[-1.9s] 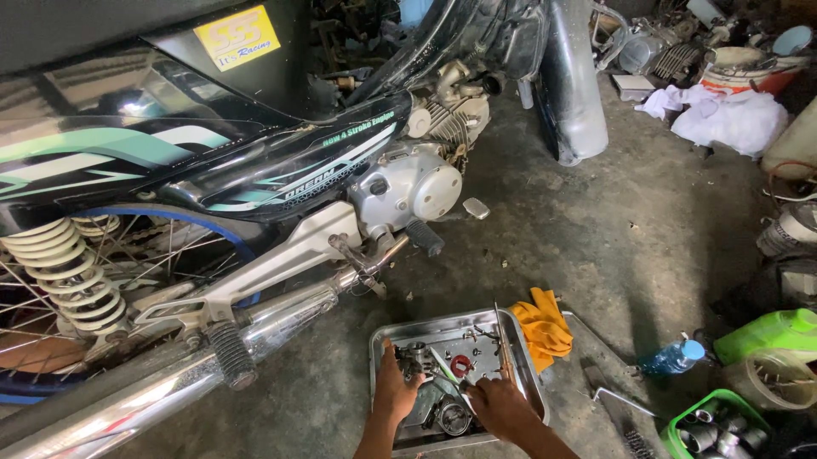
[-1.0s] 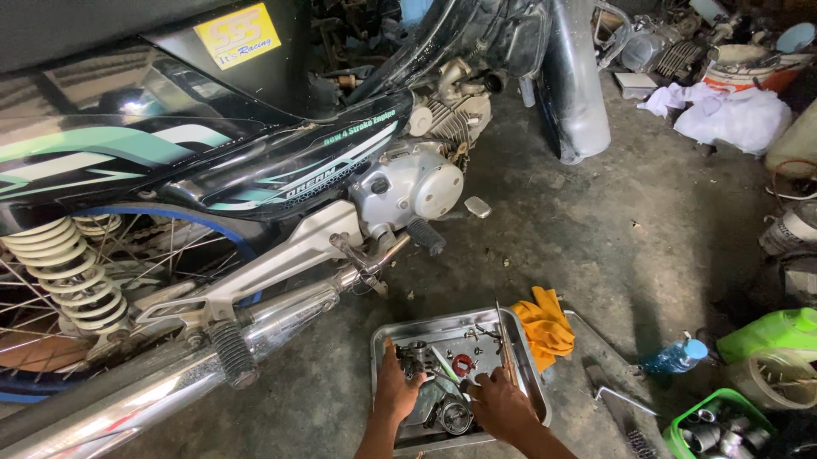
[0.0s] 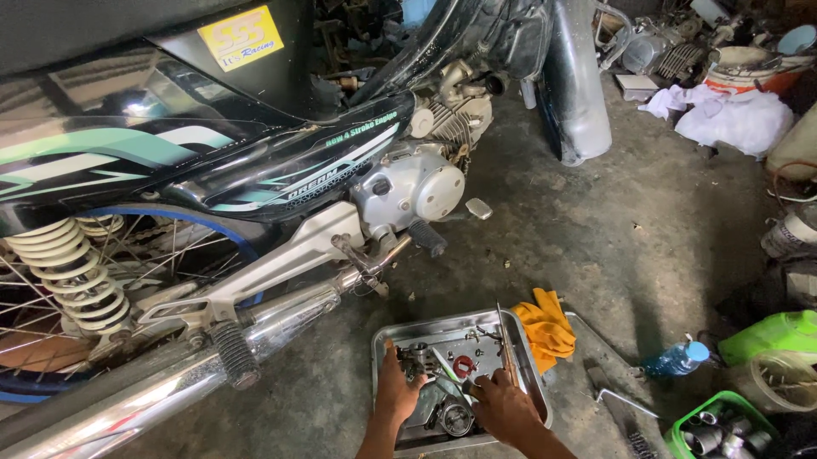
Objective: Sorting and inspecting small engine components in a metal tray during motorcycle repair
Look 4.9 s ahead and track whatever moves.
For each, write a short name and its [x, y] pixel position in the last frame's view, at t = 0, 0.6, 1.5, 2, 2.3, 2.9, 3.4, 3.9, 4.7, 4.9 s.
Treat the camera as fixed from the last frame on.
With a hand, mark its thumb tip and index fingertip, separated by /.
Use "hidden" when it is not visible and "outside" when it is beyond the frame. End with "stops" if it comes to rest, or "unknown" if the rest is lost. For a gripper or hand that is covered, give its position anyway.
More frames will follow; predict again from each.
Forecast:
black-handled screwdriver: [465, 386] [465, 385] [465, 387] [466, 387] [469, 384] [483, 376] hidden hidden hidden hidden
right hand: [478, 402]/[476, 386] [479, 401]/[479, 394] [483, 404]/[473, 381] [482, 404]/[479, 383] [479, 403]/[479, 388] [489, 398]/[502, 395] [465, 391]/[466, 388] [452, 383]/[449, 380] [445, 384]/[452, 377] [444, 383]/[454, 377]

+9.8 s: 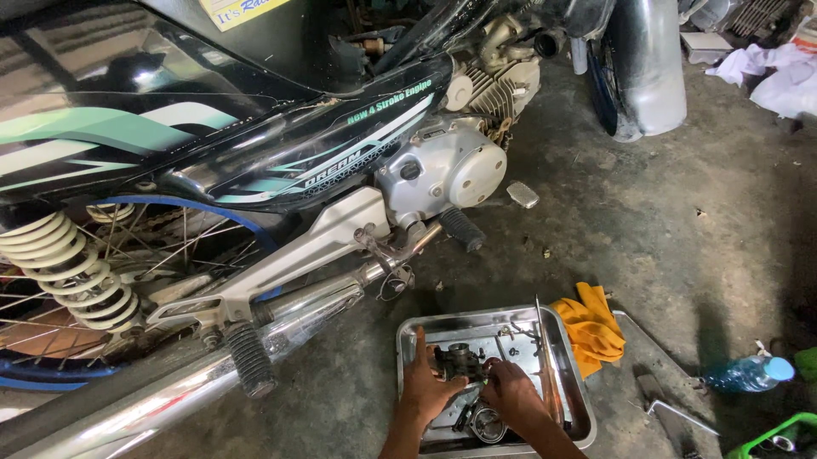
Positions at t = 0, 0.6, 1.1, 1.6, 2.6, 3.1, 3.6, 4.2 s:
metal carburetor body: [458, 362] [461, 352] [464, 351] [472, 351] [447, 359] [443, 374] [445, 379] [449, 383]
left hand: [464, 382]/[417, 331] [468, 375]/[424, 320] [475, 378]/[445, 322] [473, 390]/[479, 357] [452, 351]/[412, 336] [423, 347]/[417, 359] [425, 353]/[421, 364] [430, 355]/[422, 365]
right hand: [486, 386]/[488, 372] [522, 371]/[528, 379] [495, 363]/[483, 358] [494, 365]/[481, 366] [510, 358]/[483, 364] [513, 372]/[510, 365] [518, 368]/[516, 358] [518, 402]/[515, 389]

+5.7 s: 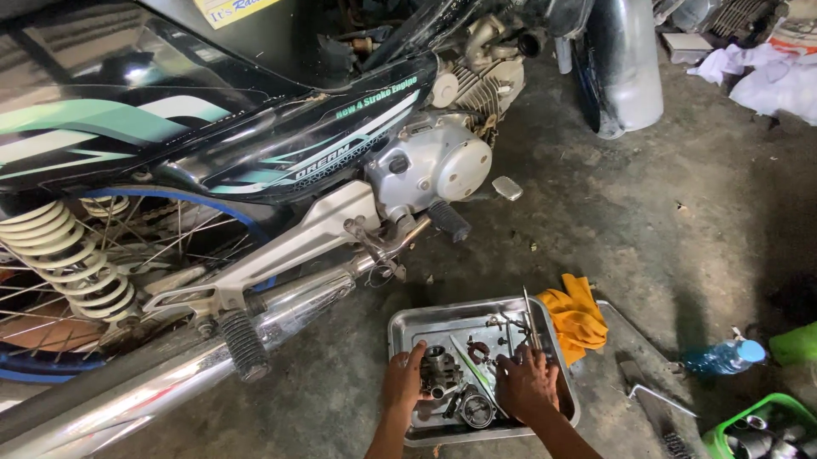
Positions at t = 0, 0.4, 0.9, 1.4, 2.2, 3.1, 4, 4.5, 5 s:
metal carburetor body: [438, 371] [437, 369] [436, 369] [435, 370] [433, 371] [431, 360] stops
left hand: [421, 343]/[414, 356] [421, 344]/[412, 355] [421, 347]/[410, 358] [421, 347]/[410, 357] [434, 353]/[409, 353] [431, 357]/[409, 343] [426, 354]/[403, 339] stops
right hand: [498, 373]/[500, 361] [498, 369]/[501, 362] [495, 368]/[500, 360] [518, 354]/[518, 346] [516, 367]/[512, 369] [525, 378]/[523, 376] [508, 379]/[511, 375] [507, 367]/[513, 368] [503, 368]/[511, 368]

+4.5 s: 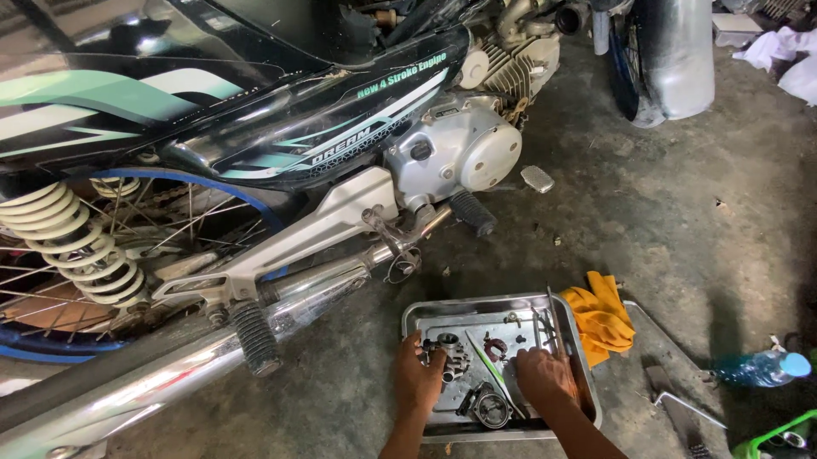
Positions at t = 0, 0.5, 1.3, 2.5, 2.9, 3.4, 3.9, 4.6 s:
small carburetor jet screw: hidden hidden [513, 364] [488, 351] [491, 352] [494, 358] stops
left hand: [441, 353]/[420, 334] [440, 349]/[419, 334] [448, 348]/[443, 335] [487, 364]/[474, 326] [490, 366]/[475, 327] [494, 372]/[486, 328] [495, 374]/[493, 333] [491, 371]/[485, 326]
right hand: [522, 367]/[528, 368] [517, 368]/[526, 368] [517, 361]/[518, 359] [502, 353]/[494, 346] [502, 360]/[497, 349] [506, 364]/[499, 361] stops

